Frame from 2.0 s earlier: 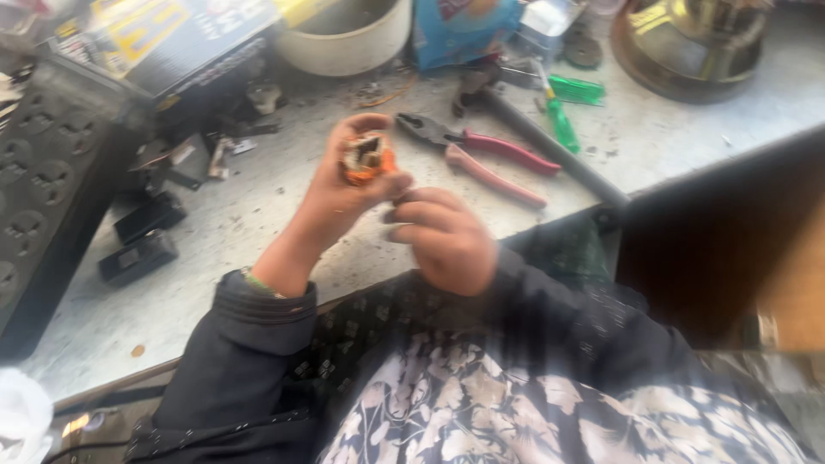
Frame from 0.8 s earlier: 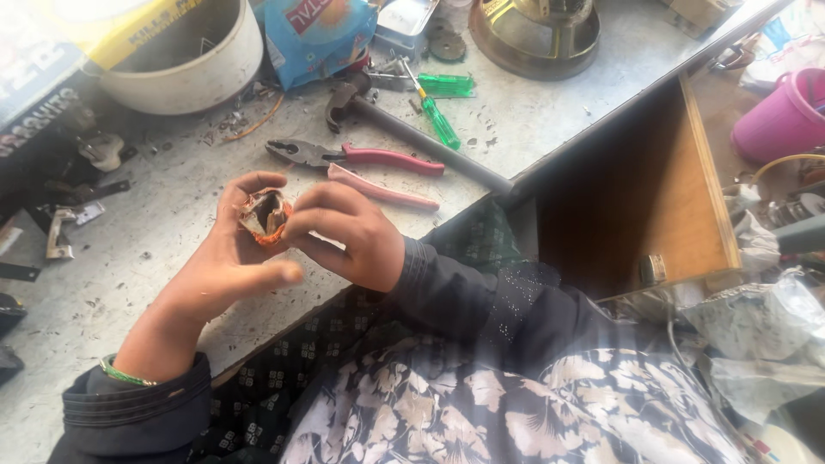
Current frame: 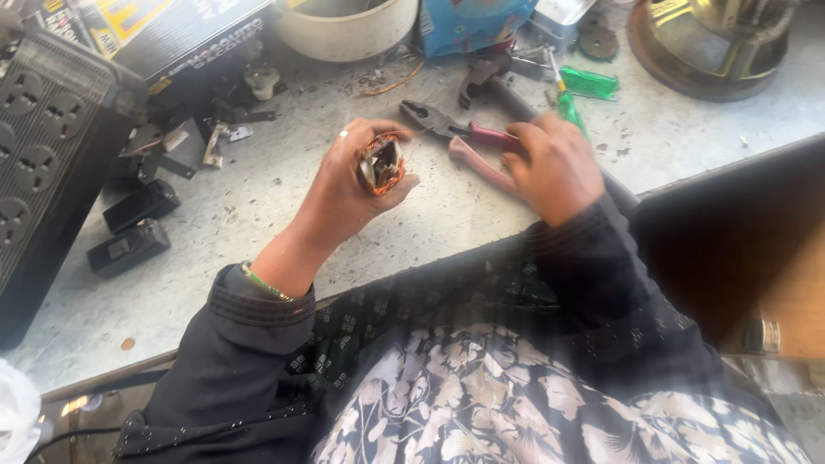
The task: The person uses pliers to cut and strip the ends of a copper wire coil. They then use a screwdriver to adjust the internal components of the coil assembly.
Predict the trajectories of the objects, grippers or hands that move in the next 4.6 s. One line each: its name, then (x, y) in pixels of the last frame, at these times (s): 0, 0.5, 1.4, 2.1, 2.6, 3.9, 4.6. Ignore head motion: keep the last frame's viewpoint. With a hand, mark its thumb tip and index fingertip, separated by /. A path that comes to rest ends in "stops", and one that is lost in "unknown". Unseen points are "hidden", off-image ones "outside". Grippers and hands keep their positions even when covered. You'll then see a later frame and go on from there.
copper wire coil: (383, 165) (366, 162) (361, 157) (374, 170) hidden hidden (372, 186)
pink-handled pliers: (469, 140) (478, 133) (502, 202) (472, 246) (460, 246) (454, 287) (459, 299)
left hand: (417, 184)/(404, 135) (398, 172)/(380, 139) (392, 162)/(372, 132) (396, 159)/(384, 140) (389, 164)/(397, 155) (414, 198)/(422, 192) (408, 172)/(387, 155)
right hand: (509, 159)/(513, 134) (524, 153)/(532, 134) (498, 249)/(483, 207) (477, 290)/(462, 244) (500, 260)/(457, 250) (457, 325)/(431, 316) (450, 329)/(423, 302)

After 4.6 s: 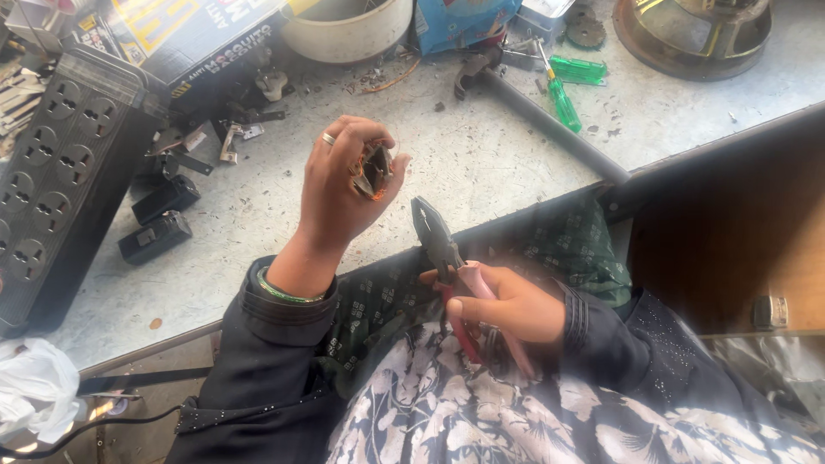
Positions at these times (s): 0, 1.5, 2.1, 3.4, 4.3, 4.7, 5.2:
copper wire coil: (373, 171) (358, 166) (360, 179) (374, 192) (383, 212) (382, 220) (361, 203)
pink-handled pliers: (462, 280) (434, 255) (436, 260) (428, 259) (436, 277) (434, 287) (425, 262)
left hand: (406, 158)/(384, 141) (331, 112)/(372, 143) (345, 122)/(369, 160) (369, 150)/(388, 184) (379, 160)/(387, 182) (386, 161)/(382, 190) (345, 174)/(359, 150)
right hand: (453, 308)/(427, 285) (478, 326)/(431, 259) (469, 323)/(434, 260) (452, 311)/(426, 243) (446, 326)/(432, 306) (446, 337)/(425, 313) (447, 304)/(440, 242)

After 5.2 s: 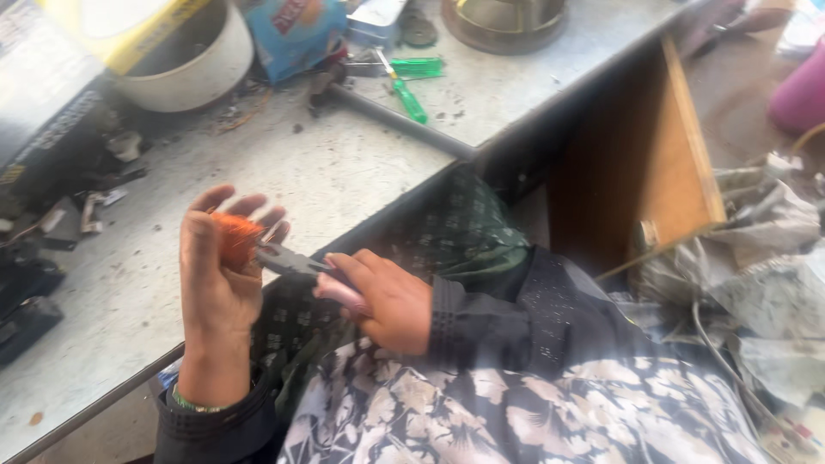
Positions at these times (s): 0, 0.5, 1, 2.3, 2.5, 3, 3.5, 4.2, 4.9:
copper wire coil: (235, 240) (205, 266) (188, 291) (222, 278) (214, 291) (191, 310) (205, 290) (213, 269) (216, 271)
pink-handled pliers: (322, 277) (312, 307) (313, 333) (325, 336) (323, 353) (322, 367) (315, 305) (319, 317) (319, 320)
left hand: (200, 218)/(225, 191) (219, 241)/(218, 239) (204, 275)/(209, 268) (255, 279)/(257, 271) (247, 296)/(252, 283) (216, 333)/(227, 314) (207, 266)/(208, 264) (183, 286)/(221, 207) (207, 253)/(213, 246)
right hand: (355, 310)/(332, 255) (361, 339)/(309, 298) (365, 380)/(298, 351) (354, 386)/(313, 363) (355, 407)/(310, 377) (354, 417)/(302, 386) (329, 328)/(312, 292) (354, 364)/(318, 349) (343, 368)/(318, 358)

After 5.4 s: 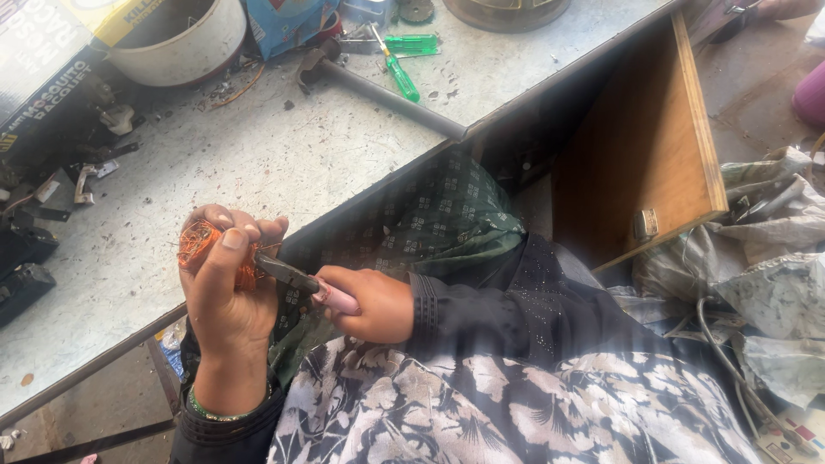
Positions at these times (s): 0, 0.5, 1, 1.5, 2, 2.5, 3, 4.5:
copper wire coil: (215, 253) (237, 245) (236, 243) (241, 270) (232, 251) (237, 218) (247, 226) (281, 214)
pink-handled pliers: (321, 291) (340, 280) (345, 298) (354, 316) (331, 290) (335, 273) (345, 265) (359, 267)
left hand: (237, 233)/(224, 223) (261, 230)/(250, 220) (270, 245)/(262, 229) (277, 287)/(273, 262) (203, 260)/(199, 179) (182, 262)/(184, 178) (224, 208)/(236, 160) (299, 200)/(299, 197)
right hand: (330, 312)/(312, 295) (342, 291)/(322, 273) (357, 331)/(333, 313) (380, 364)/(350, 356) (346, 321)/(324, 289) (351, 309)/(332, 271) (365, 298)/(351, 254) (371, 299)/(355, 272)

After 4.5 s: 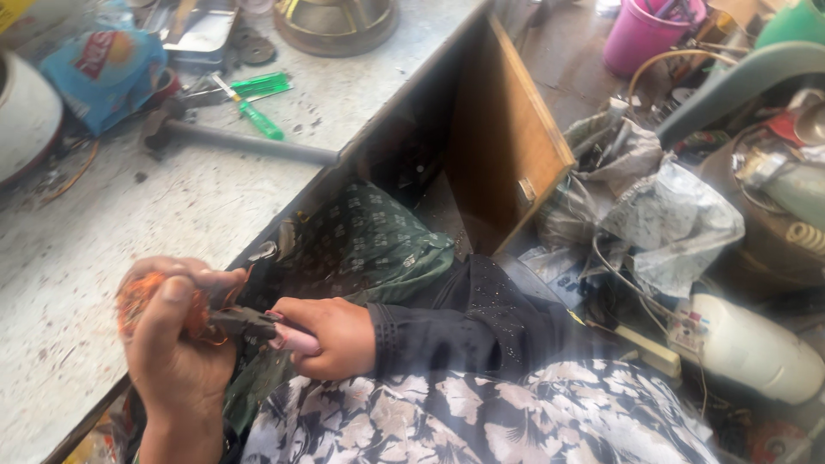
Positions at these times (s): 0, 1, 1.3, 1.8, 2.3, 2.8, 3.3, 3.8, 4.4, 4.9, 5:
copper wire coil: (162, 307) (163, 329) (136, 319) (77, 330) (79, 327) (69, 328) (77, 325) (82, 324) (93, 326) stops
pink-handled pliers: (278, 331) (288, 371) (266, 358) (230, 364) (234, 363) (229, 368) (232, 367) (236, 366) (240, 370) stops
left hand: (180, 286)/(180, 282) (195, 314)/(195, 297) (153, 295)/(158, 284) (62, 304)/(75, 294) (60, 301)/(74, 293) (55, 303)/(71, 289) (61, 300)/(75, 290) (70, 300)/(84, 290) (88, 301)/(94, 290) (89, 300)/(100, 287) (90, 300)/(101, 286)
right hand: (302, 360)/(276, 338) (313, 421)/(273, 399) (283, 404)/(252, 363) (272, 342)/(230, 355) (275, 380)/(247, 358) (274, 381)/(254, 371) (277, 378)/(257, 369) (271, 382)/(263, 363) (274, 384)/(271, 365) stops

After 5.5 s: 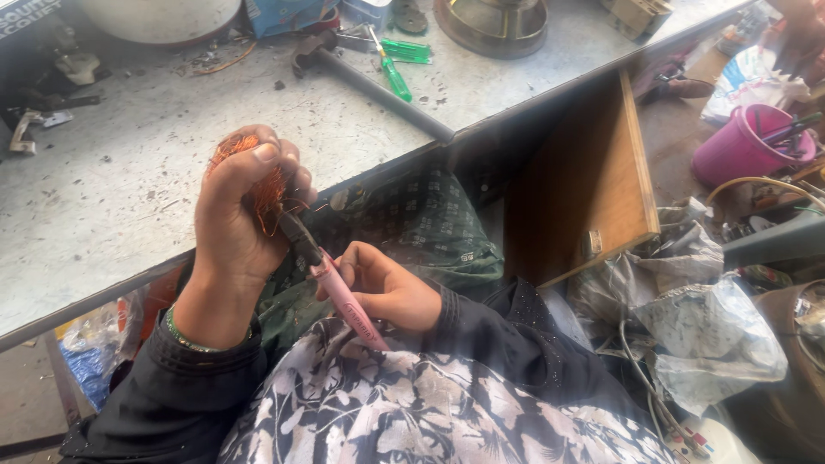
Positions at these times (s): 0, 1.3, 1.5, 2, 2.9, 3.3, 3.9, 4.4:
copper wire coil: (254, 174) (289, 174) (285, 167) (301, 185) (308, 208) (316, 192) (331, 185) (320, 189)
pink-handled pliers: (325, 271) (356, 262) (348, 261) (373, 261) (368, 306) (368, 272) (386, 268) (377, 266)
left hand: (262, 152)/(270, 147) (283, 134)/(293, 139) (285, 137)/(293, 142) (325, 163)/(325, 160) (326, 228)/(332, 216) (333, 178)/(333, 170) (297, 185)/(348, 132) (337, 177)/(349, 182)
right hand: (343, 295)/(350, 278) (370, 279)/(364, 270) (367, 311)/(355, 262) (369, 294)/(354, 246) (385, 374)/(363, 344) (376, 305)/(356, 265) (399, 325)/(369, 296) (373, 305)/(351, 280)

